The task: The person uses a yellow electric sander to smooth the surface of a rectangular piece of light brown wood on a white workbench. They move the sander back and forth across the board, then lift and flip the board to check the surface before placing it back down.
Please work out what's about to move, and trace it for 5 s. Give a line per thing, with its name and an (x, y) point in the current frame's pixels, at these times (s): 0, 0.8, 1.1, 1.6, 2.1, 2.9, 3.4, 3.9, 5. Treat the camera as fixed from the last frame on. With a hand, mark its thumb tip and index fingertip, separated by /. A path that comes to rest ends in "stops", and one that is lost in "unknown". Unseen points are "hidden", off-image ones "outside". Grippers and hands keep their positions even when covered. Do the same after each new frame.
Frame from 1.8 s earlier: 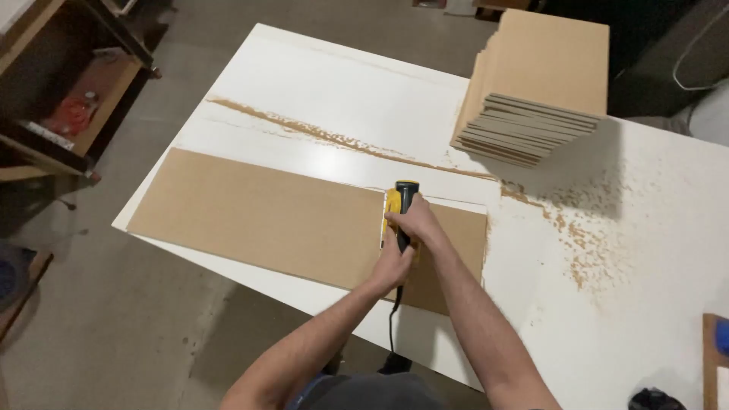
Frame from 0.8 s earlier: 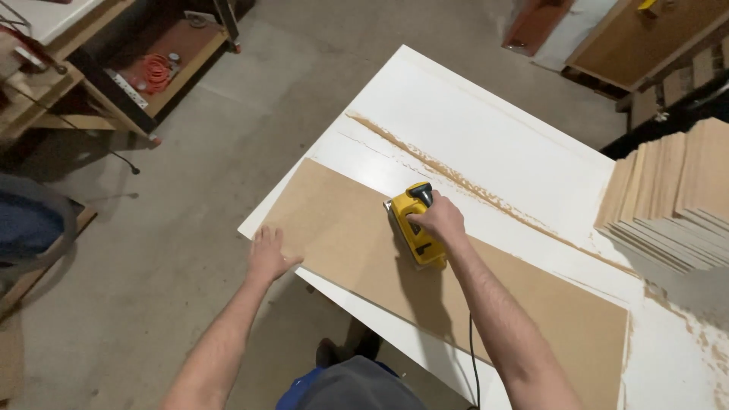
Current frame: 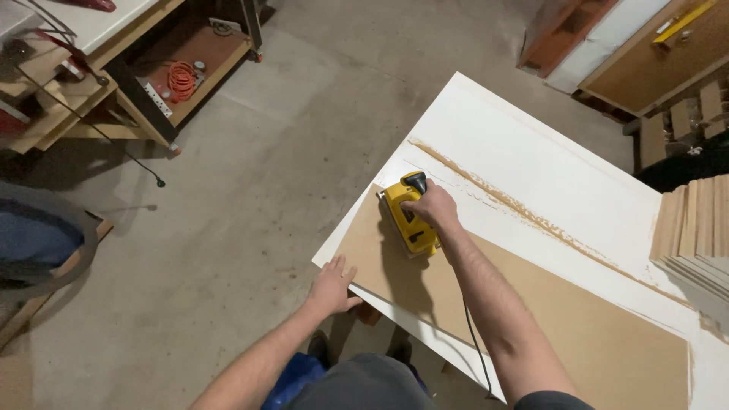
yellow electric sander: (410, 214) (387, 207) (384, 213) (381, 215) (386, 209) (398, 220) (408, 245) (446, 259) (437, 235)
left hand: (366, 300)/(354, 269) (357, 309)/(354, 269) stops
right hand: (400, 207)/(421, 193) (377, 202)/(397, 184) (376, 211)/(394, 192) (372, 216)/(386, 197) (374, 199)/(397, 184) (388, 216)/(409, 199) (399, 247)/(415, 227) (433, 253)/(459, 238) (427, 225)/(451, 211)

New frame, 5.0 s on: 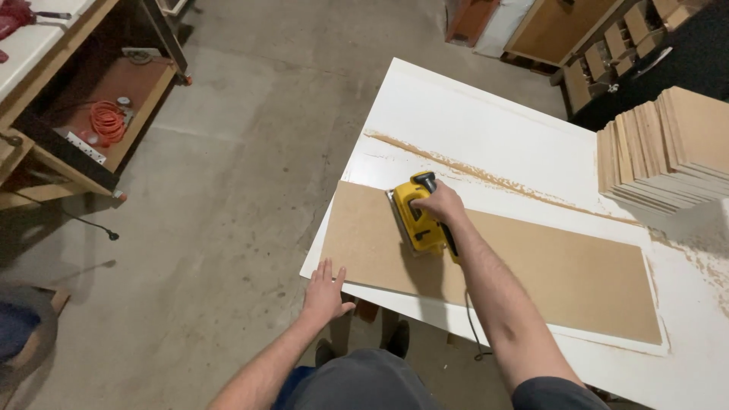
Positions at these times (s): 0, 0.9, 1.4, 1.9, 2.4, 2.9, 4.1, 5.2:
yellow electric sander: (419, 215) (403, 219) (442, 240) (432, 259) (409, 214) (396, 222) (356, 218) (356, 235)
right hand: (408, 208)/(427, 190) (392, 216)/(408, 197) (434, 248)/(444, 220) (433, 272)/(434, 242) (398, 207)/(416, 189) (390, 220)/(405, 204) (349, 220)/(362, 199) (355, 246)/(360, 218)

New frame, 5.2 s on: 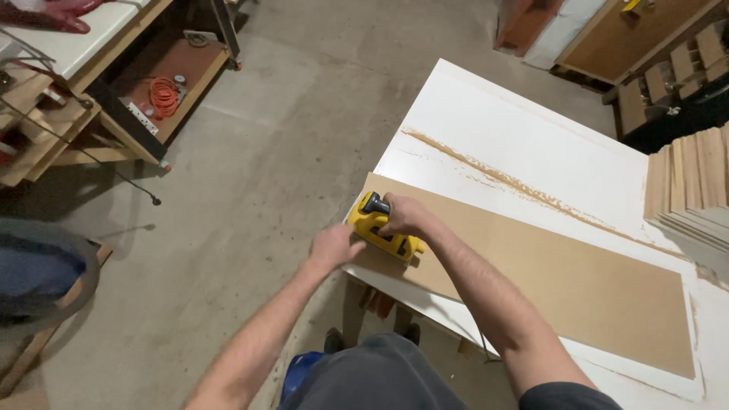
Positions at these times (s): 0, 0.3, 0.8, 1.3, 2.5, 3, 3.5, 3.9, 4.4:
yellow electric sander: (382, 228) (384, 237) (381, 240) (386, 243) (388, 241) (388, 218) (399, 186) (387, 222) (385, 215)
left hand: (364, 249)/(355, 235) (369, 244)/(396, 196) (376, 253)/(372, 223) (380, 257)/(377, 227) (381, 255)/(376, 225) (375, 227)/(378, 198) (392, 165)/(392, 156) (370, 230)/(378, 199) (365, 218)/(378, 189)
right hand: (380, 237)/(387, 212) (368, 236)/(387, 216) (408, 256)/(417, 246) (411, 257)/(422, 250) (412, 254)/(420, 246) (410, 231)/(418, 224) (411, 198)/(422, 196) (410, 236)/(416, 229) (406, 228)/(413, 222)

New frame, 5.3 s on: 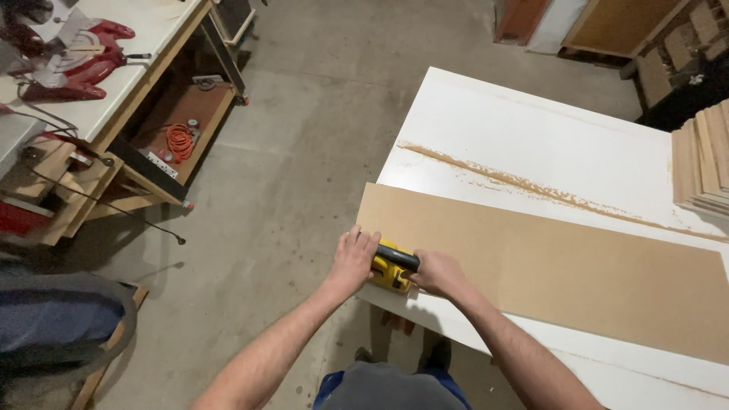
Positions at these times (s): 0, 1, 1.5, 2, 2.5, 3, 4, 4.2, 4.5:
yellow electric sander: (388, 265) (391, 229) (391, 235) (391, 206) (439, 266) (491, 282) (462, 273) (506, 280) (508, 278)
left hand: (370, 276)/(377, 235) (376, 227)/(387, 196) (378, 222)/(387, 202) (379, 196)/(385, 172) (426, 279)/(430, 243) (480, 294)/(484, 258) (451, 285)/(450, 252) (497, 294)/(494, 260) (503, 291)/(500, 256)
right hand: (406, 277)/(414, 269) (404, 242)/(413, 233) (407, 248)/(416, 241) (399, 219)/(408, 212) (462, 279)/(471, 272) (514, 295)/(525, 290) (488, 286)/(493, 278) (534, 294)/(537, 287) (532, 288)/(542, 283)

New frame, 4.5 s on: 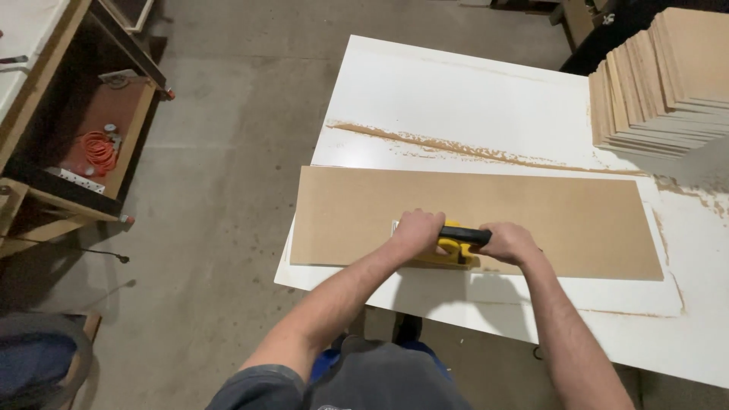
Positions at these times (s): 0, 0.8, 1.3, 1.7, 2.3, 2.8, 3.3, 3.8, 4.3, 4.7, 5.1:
yellow electric sander: (448, 244) (375, 210) (446, 222) (361, 216) (402, 218) (421, 225) (345, 183) (434, 177) (524, 210) (509, 244) (416, 240)
left hand: (444, 257)/(439, 224) (366, 221)/(364, 190) (436, 234)/(435, 203) (352, 231)/(350, 199) (390, 229)/(390, 200) (412, 236)/(412, 204) (331, 191)/(336, 158) (414, 182)/(424, 153) (514, 220)/(517, 189) (504, 263)/(499, 233) (404, 259)/(400, 225)
right hand: (468, 251)/(478, 244) (397, 223)/(401, 213) (468, 234)/(475, 226) (381, 227)/(390, 218) (426, 231)/(429, 220) (440, 234)/(449, 227) (360, 200)/(366, 189) (452, 188)/(462, 180) (552, 222)/(562, 216) (540, 254)/(542, 249) (444, 250)/(444, 239)

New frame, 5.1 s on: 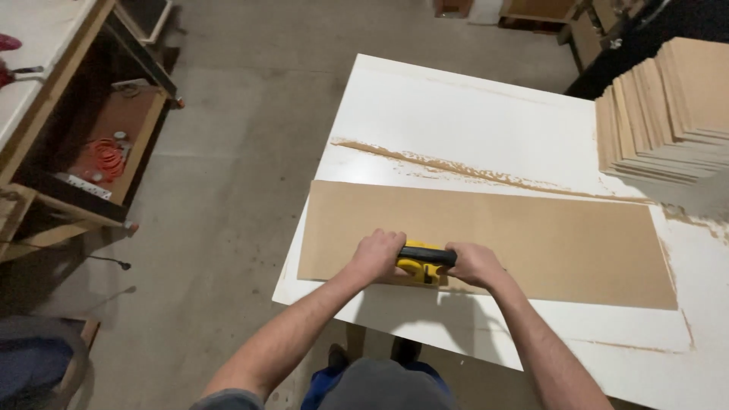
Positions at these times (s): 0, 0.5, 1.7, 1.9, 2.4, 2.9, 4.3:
yellow electric sander: (417, 261) (338, 215) (539, 240) (524, 262) (420, 261) (338, 239) (536, 215)
left hand: (405, 279)/(401, 244) (324, 224)/(329, 190) (527, 250)/(527, 227) (512, 279)/(514, 247) (402, 276)/(405, 244) (328, 250)/(328, 210) (361, 254)/(315, 244)
right hand: (444, 272)/(445, 260) (360, 229)/(366, 219) (576, 246)/(577, 240) (559, 272)/(561, 263) (450, 271)/(455, 260) (335, 250)/(334, 215) (531, 212)/(557, 192)

